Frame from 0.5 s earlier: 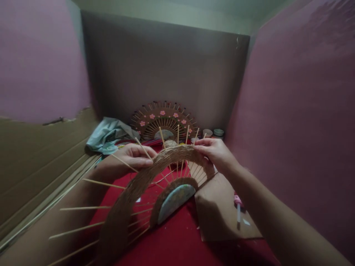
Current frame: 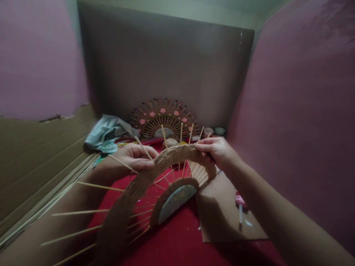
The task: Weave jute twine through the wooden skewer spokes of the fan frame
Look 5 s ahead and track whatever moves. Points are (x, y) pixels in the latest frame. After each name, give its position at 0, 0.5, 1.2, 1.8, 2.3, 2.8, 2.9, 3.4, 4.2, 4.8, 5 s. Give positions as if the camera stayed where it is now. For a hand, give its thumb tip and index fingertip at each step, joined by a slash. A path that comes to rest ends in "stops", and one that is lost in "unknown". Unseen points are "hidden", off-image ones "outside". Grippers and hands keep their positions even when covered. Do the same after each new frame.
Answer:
woven skewer fan frame: (165, 188) (165, 187) (165, 187) (165, 188) (164, 188) (158, 192) (158, 194) (159, 193) (184, 175) stops
left hand: (154, 165)/(158, 163) (154, 165)/(159, 164) (154, 166)/(158, 164) (155, 167)/(159, 164) (146, 163)/(147, 165) (148, 168)/(150, 169) (147, 169)/(151, 169) (142, 172)/(143, 173) (124, 149)/(121, 151) (142, 178)/(143, 179) (139, 180)/(150, 174)
right hand: (194, 146)/(196, 147) (199, 141)/(196, 146) (196, 144)/(197, 150) (198, 147)/(193, 147) (198, 147)/(193, 146) (184, 159)/(171, 154) (167, 167)/(151, 161) (150, 166)/(148, 167) (175, 148)/(174, 155) (171, 151)/(171, 154) (174, 151)/(172, 154)

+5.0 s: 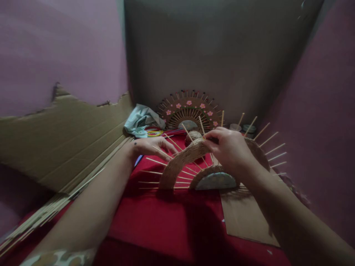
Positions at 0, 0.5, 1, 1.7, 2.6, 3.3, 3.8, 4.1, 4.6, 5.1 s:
woven skewer fan frame: (214, 166) (209, 170) (206, 171) (197, 176) (212, 171) (218, 167) (220, 170) (221, 172) stops
left hand: (170, 162)/(179, 160) (176, 156)/(182, 157) (182, 166)/(187, 165) (179, 173)/(186, 168) (151, 171)/(153, 173) (160, 162)/(155, 166) (170, 175)/(166, 179) (166, 175)/(172, 173) (173, 178)/(177, 178) (171, 181)/(176, 179)
right hand: (205, 140)/(203, 143) (203, 144)/(202, 140) (205, 148)/(205, 141) (178, 166)/(176, 159) (187, 159)/(189, 166) (194, 152)/(191, 157) (194, 156)/(191, 158) (196, 157)/(194, 158) (195, 161)/(192, 161) (179, 175)/(178, 166)

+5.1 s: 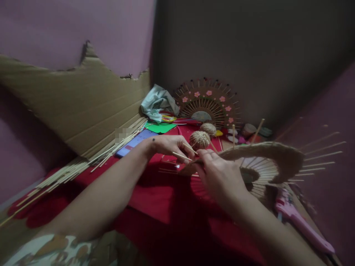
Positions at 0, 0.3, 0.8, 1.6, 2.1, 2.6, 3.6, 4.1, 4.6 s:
woven skewer fan frame: (243, 167) (244, 163) (252, 159) (257, 160) (245, 161) (247, 144) (244, 158) stops
left hand: (190, 165)/(193, 164) (184, 153)/(184, 153) (172, 143)/(172, 143) (175, 136)/(172, 138) (185, 156)/(184, 157) (177, 145)/(174, 147) (186, 149)/(187, 150) (185, 148)/(183, 150) (172, 143)/(166, 147)
right hand: (198, 161)/(197, 152) (205, 152)/(206, 154) (211, 138)/(213, 141) (216, 139)/(218, 144) (204, 148)/(205, 152) (214, 120)/(216, 125) (200, 145)/(203, 150) (198, 152)/(199, 153) (199, 149)/(202, 151)

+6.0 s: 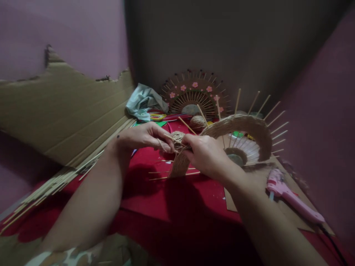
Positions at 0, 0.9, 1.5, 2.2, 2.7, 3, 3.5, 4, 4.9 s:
left hand: (170, 152)/(172, 152) (189, 134)/(185, 134) (158, 130)/(160, 128) (183, 153)/(186, 157) (194, 157)/(192, 163) (191, 160)/(192, 162) (191, 162)/(193, 163) stops
right hand: (187, 150)/(184, 147) (178, 145)/(183, 141) (188, 147)/(185, 148) (189, 153)/(179, 137) (197, 124)/(185, 102) (213, 108)/(207, 101) (210, 101)/(205, 104) (203, 97)/(193, 97) (198, 100)/(186, 99)

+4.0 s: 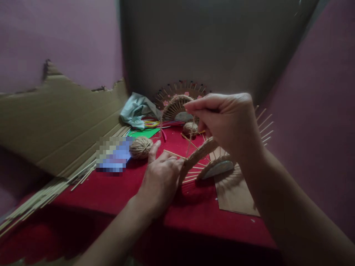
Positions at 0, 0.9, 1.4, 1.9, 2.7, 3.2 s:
woven skewer fan frame: (212, 157) (212, 158) (216, 160) (211, 156) (217, 157) (218, 153)
left hand: (186, 165)/(185, 171) (183, 166)/(187, 169) (181, 165)/(184, 167) (180, 164)/(183, 163) (180, 165)/(186, 164) (181, 159)/(184, 157)
right hand: (193, 110)/(185, 111) (188, 113)/(179, 113) (224, 126)/(216, 126) (221, 132)/(216, 134) (230, 113)/(231, 116) (238, 102)/(242, 128)

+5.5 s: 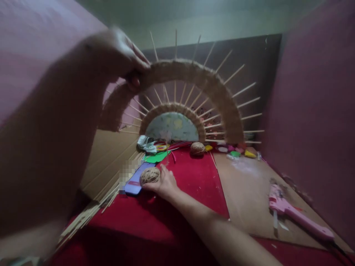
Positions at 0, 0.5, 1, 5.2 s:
woven skewer fan frame: (173, 103) (177, 117) (191, 148) hidden
large jute twine ball: (150, 177) (200, 161) (239, 148) (234, 161)
left hand: (132, 40)/(138, 65) (154, 91)/(152, 90) (175, 123)/(178, 123) unknown

